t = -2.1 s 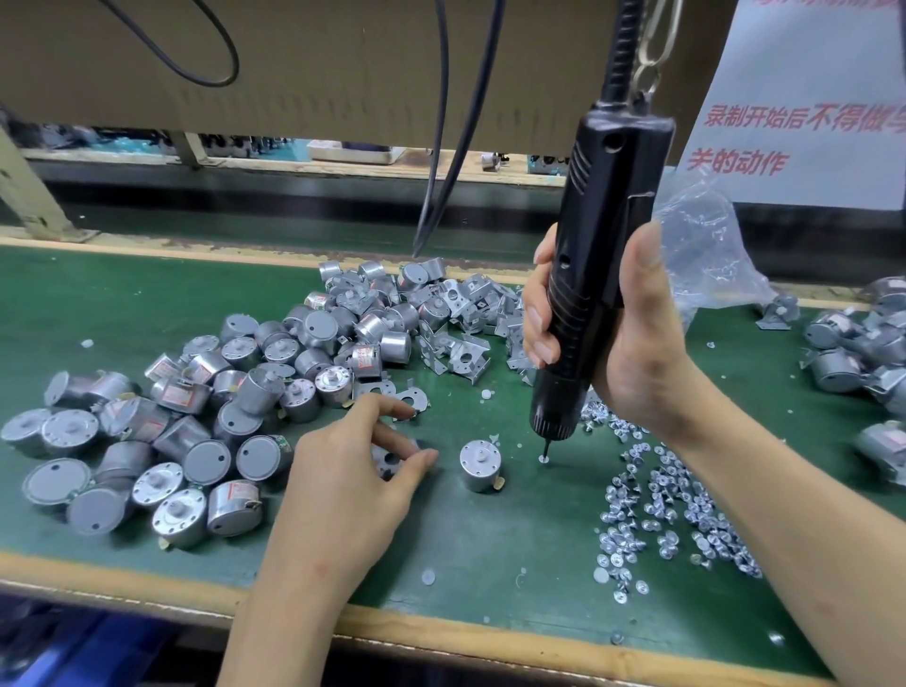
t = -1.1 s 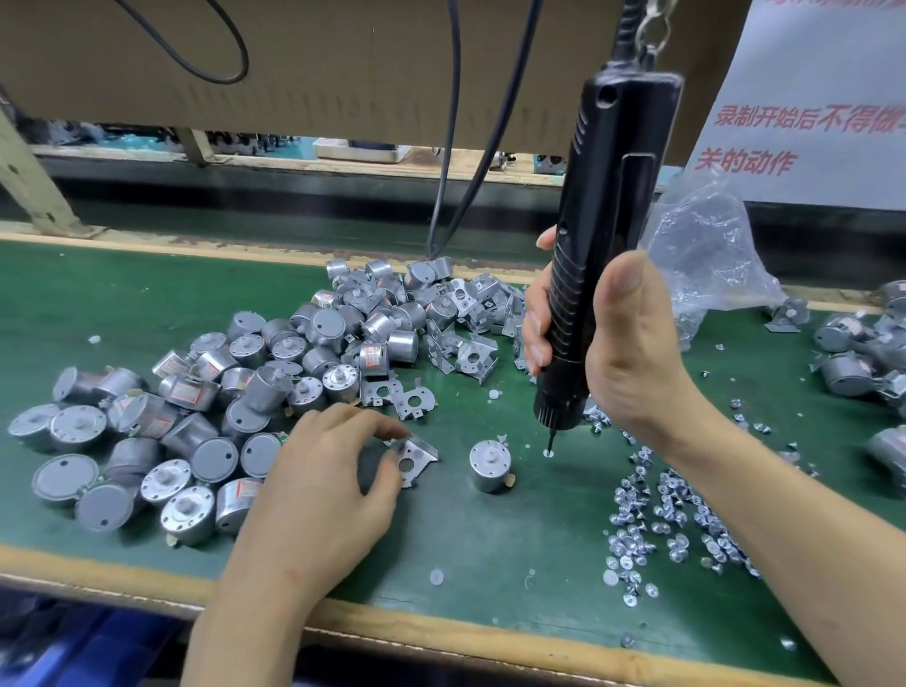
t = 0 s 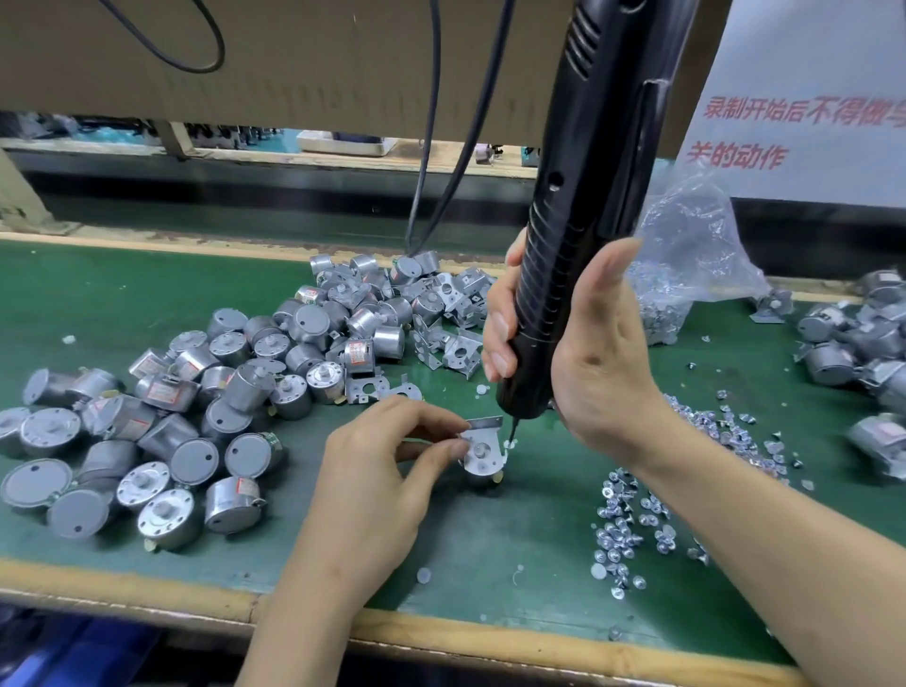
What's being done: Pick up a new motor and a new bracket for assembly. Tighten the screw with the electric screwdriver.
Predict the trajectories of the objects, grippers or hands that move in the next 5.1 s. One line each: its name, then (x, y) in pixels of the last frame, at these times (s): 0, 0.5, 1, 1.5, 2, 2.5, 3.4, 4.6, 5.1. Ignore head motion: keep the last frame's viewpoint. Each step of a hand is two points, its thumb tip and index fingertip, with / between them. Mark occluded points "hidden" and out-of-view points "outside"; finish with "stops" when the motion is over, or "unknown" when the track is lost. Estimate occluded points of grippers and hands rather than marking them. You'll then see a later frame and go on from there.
black electric screwdriver: (578, 191) (561, 199) (547, 222) (543, 221) (532, 241) (531, 247) (632, 208) (628, 229) (619, 232)
small silver screw: (508, 445) (484, 457) (479, 466) (476, 467) (474, 471) (480, 475) hidden hidden hidden
left hand: (456, 443)/(469, 430) (501, 480)/(471, 416) (490, 483)/(481, 427) (490, 480)/(479, 433) (493, 487)/(474, 445) (497, 477)/(469, 432) (495, 492)/(480, 440) stops
right hand: (619, 223)/(504, 266) (598, 238)/(481, 296) (580, 255)/(467, 292) (573, 260)/(462, 292) (541, 271)/(453, 341) (536, 269)/(456, 329) (694, 194)/(568, 283) (671, 208)/(572, 309) (664, 216)/(562, 315)

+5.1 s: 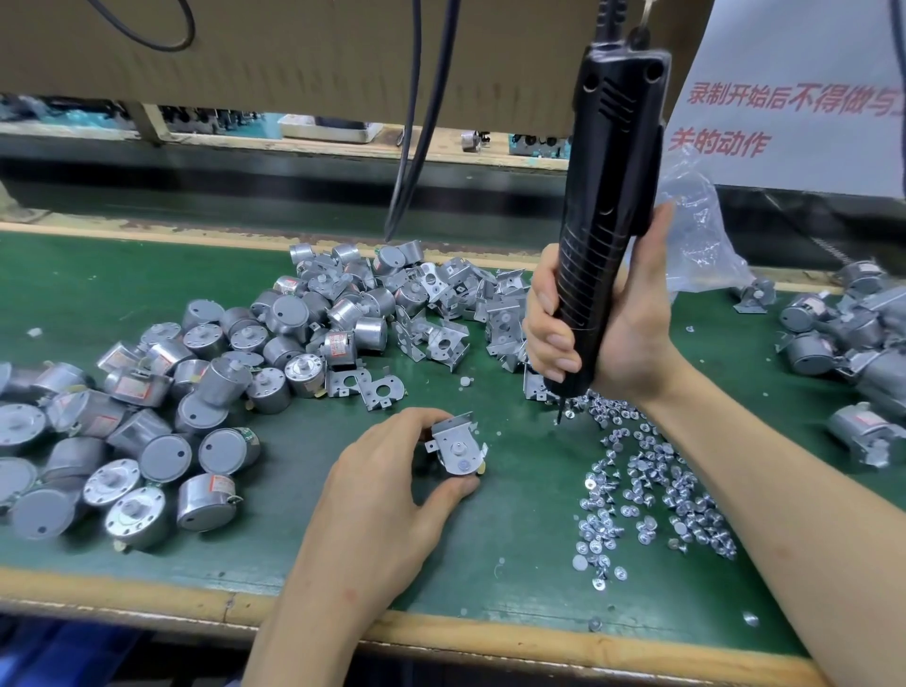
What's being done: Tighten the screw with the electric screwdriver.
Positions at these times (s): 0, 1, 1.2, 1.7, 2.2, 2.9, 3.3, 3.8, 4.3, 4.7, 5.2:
black electric screwdriver: (602, 220) (590, 221) (605, 213) (590, 225) (588, 229) (584, 231) (538, 186) (507, 193) (507, 196) (497, 201) (483, 208)
small silver screw: hidden hidden hidden (556, 425) (556, 425) (549, 423) (486, 437) (457, 437) (455, 438) (455, 441) (456, 446)
right hand: (646, 203)/(544, 305) (639, 210)/(531, 306) (654, 201)/(543, 297) (644, 208)/(538, 310) (636, 214)/(534, 313) (635, 215)/(528, 311) (587, 209)/(464, 280) (540, 221)/(434, 282) (534, 220)/(433, 285) (524, 235)/(432, 295) (509, 224)/(426, 306)

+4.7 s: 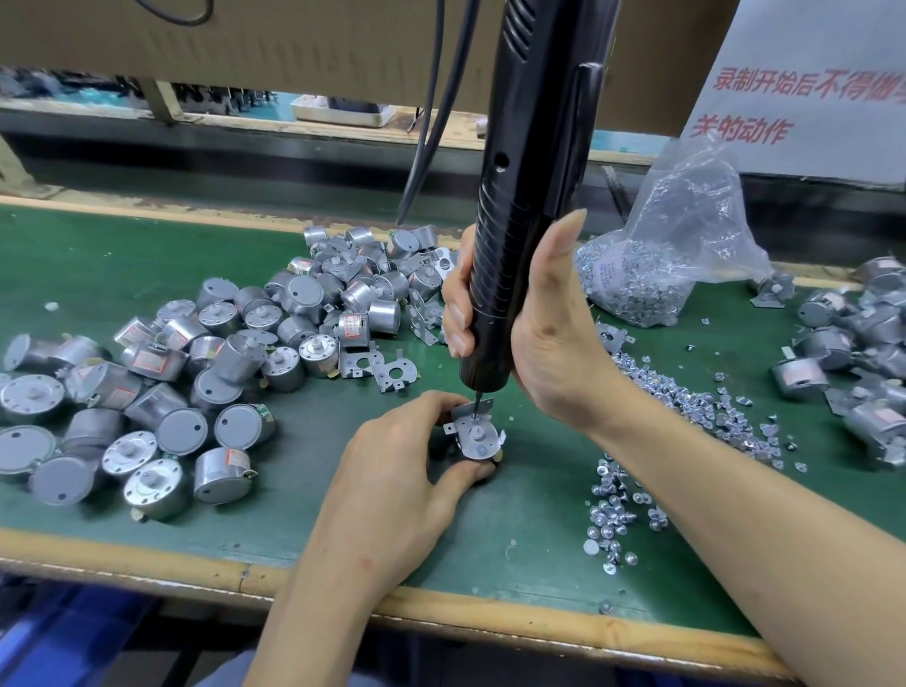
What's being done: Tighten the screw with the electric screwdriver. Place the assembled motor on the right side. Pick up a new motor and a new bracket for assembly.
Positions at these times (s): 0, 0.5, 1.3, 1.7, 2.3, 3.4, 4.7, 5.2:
black electric screwdriver: (525, 177) (513, 183) (639, 127) (620, 164) (597, 171) (643, 200) (628, 212) (635, 204)
round silver motor: (477, 446) (478, 447) (478, 443) (714, 362) hidden hidden hidden hidden
metal mounting bracket: (476, 432) (476, 432) (478, 428) (694, 343) hidden hidden hidden hidden
round silver motor: (320, 356) (320, 356) (320, 356) (320, 356) (320, 356) (297, 335) (465, 423) (464, 423)
left hand: (488, 468)/(475, 417) (493, 467)/(476, 413) (496, 464)/(479, 414) (776, 371)/(739, 351) (720, 340)/(725, 341) (333, 374)/(320, 352) (498, 430)/(474, 392) (501, 429)/(475, 391)
right hand: (554, 211)/(454, 274) (541, 198)/(449, 284) (689, 169)/(520, 225) (677, 157)/(546, 241) (623, 214)/(527, 269) (697, 173)/(584, 288) (678, 190)/(565, 303) (683, 184)/(569, 298)

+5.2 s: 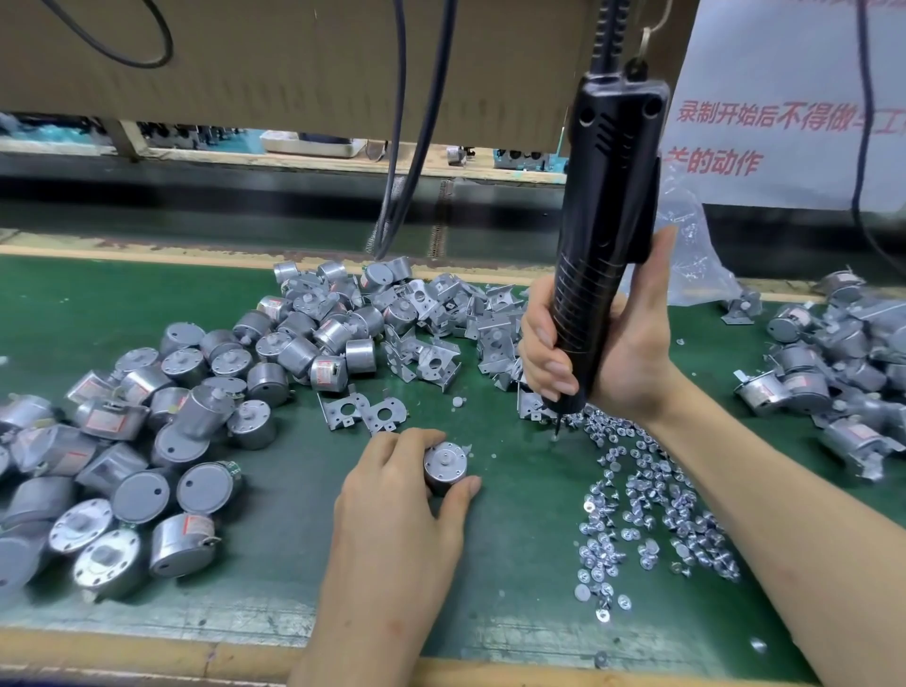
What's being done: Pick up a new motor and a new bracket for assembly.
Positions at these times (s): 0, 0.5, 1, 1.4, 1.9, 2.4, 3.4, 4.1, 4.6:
black electric screwdriver: (602, 244) (592, 252) (599, 247) (597, 248) (583, 259) (577, 261) (561, 268) (568, 258) (558, 257)
small silver screw: hidden hidden hidden (547, 444) (537, 458) (534, 464) (537, 466) (517, 456) (512, 457)
left hand: (483, 470)/(454, 431) (480, 472)/(453, 435) (482, 471)/(455, 434) (483, 470)/(455, 430) (484, 470)/(453, 430) (480, 472)/(451, 434) (489, 474)/(437, 462) (411, 441)/(383, 417) (388, 437)/(382, 425)
right hand: (647, 225)/(543, 337) (643, 229)/(543, 338) (646, 230)/(545, 338) (646, 230)/(538, 341) (634, 243)/(525, 357) (630, 246)/(522, 364) (618, 253)/(513, 371) (624, 254)/(509, 357) (612, 257)/(496, 352)

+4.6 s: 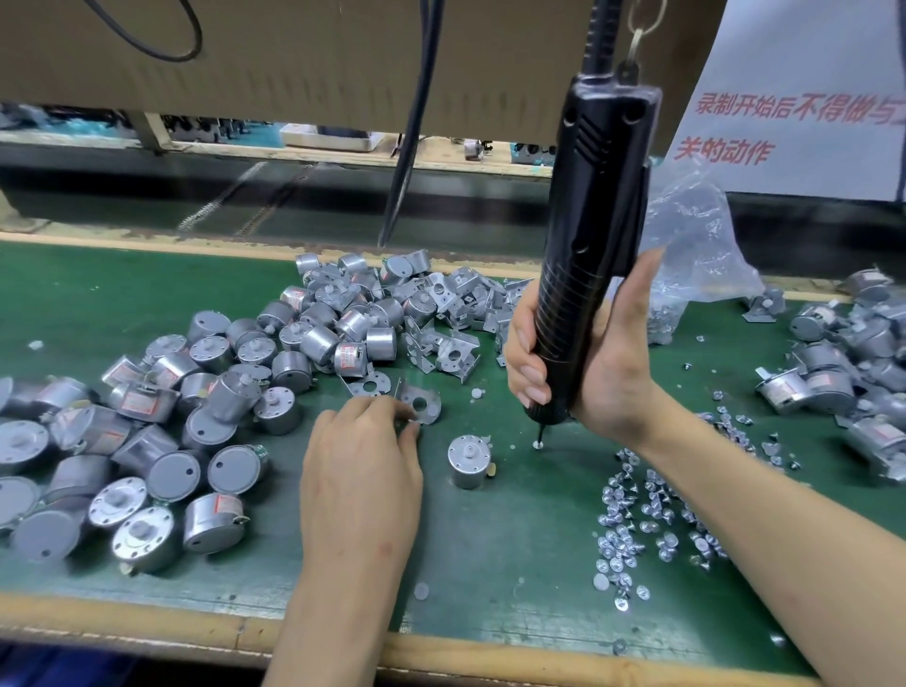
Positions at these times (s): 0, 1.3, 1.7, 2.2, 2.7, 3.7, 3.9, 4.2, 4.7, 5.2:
black electric screwdriver: (587, 248) (534, 177) (529, 184) (511, 200) (496, 210) (505, 216) (501, 216) (498, 215) (619, 191) (674, 229)
metal mounting bracket: (418, 402) (467, 445) (466, 448) (466, 451) (466, 450) (474, 454) (474, 454) (476, 455) (476, 451) (482, 459)
small silver screw: (538, 445) (480, 428) (478, 429) (465, 440) (463, 441) (471, 445) (473, 446) (475, 445) hidden hidden
left hand: (408, 426)/(402, 415) (477, 458)/(462, 409) (486, 477)/(466, 434) (489, 475)/(462, 431) (490, 482)/(466, 432) (489, 484)/(476, 436) (491, 482)/(478, 435) (494, 484)/(480, 437) (498, 483)/(483, 440) (499, 495)/(484, 455)
right hand: (644, 248)/(522, 342) (571, 213)/(460, 287) (564, 224)/(459, 293) (542, 230)/(442, 302) (527, 234)/(433, 312) (544, 242)/(448, 335) (538, 237)/(443, 334) (514, 218)/(445, 338) (649, 208)/(544, 269) (739, 240)/(598, 323)

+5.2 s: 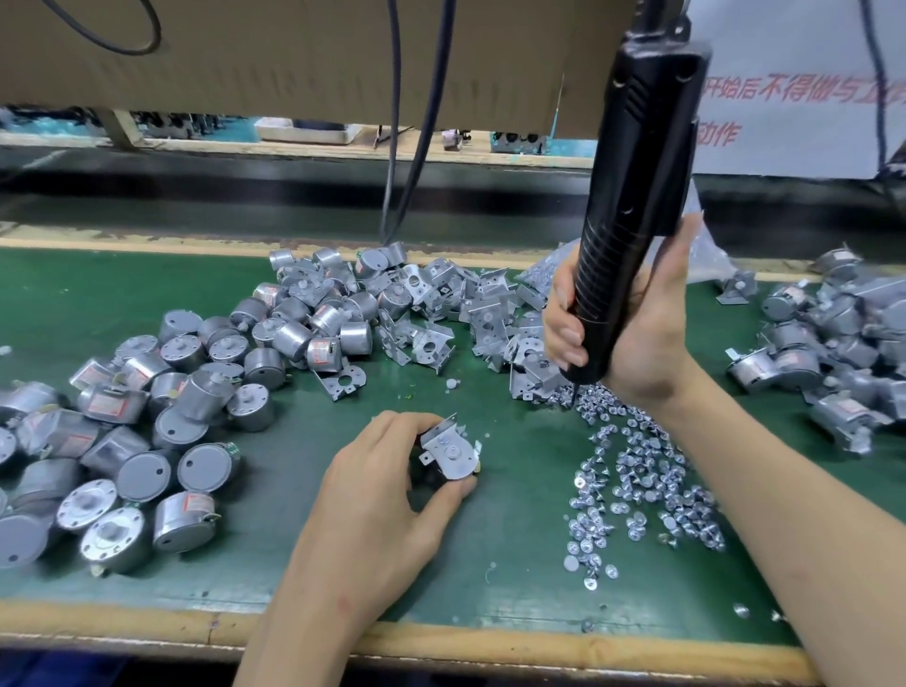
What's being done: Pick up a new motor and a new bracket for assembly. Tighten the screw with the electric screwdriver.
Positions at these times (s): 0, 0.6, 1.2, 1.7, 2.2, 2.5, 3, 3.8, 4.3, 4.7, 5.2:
black electric screwdriver: (627, 212) (625, 224) (611, 233) (604, 237) (596, 240) (582, 227) (555, 205) (513, 223) (552, 204) (580, 190) (613, 174)
round silver motor: (450, 460) (453, 462) (453, 460) (453, 459) (453, 461) (457, 461) (460, 458) (461, 461) (461, 464) (461, 464) (453, 427)
metal mounting bracket: (449, 448) (453, 449) (453, 447) (453, 447) (453, 448) (458, 448) (460, 446) (458, 451) (458, 455) (458, 455) (451, 415)
small silver screw: hidden hidden (557, 427) (552, 429) (546, 431) (539, 432) (477, 459) (462, 471) hidden hidden hidden
left hand: (471, 482)/(455, 443) (479, 484)/(460, 444) (478, 483)/(459, 441) (476, 484)/(460, 443) (477, 484)/(462, 443) (478, 483)/(465, 422) (477, 478)/(466, 431) (480, 474)/(465, 444) (482, 478)/(456, 455) (480, 480)/(454, 458) (491, 441)/(469, 411)
right hand: (687, 221)/(560, 309) (676, 223)/(560, 309) (660, 227)/(551, 323) (651, 232)/(541, 327) (637, 229)/(534, 331) (640, 230)/(517, 327) (607, 245)/(461, 336) (556, 247)/(432, 352) unknown

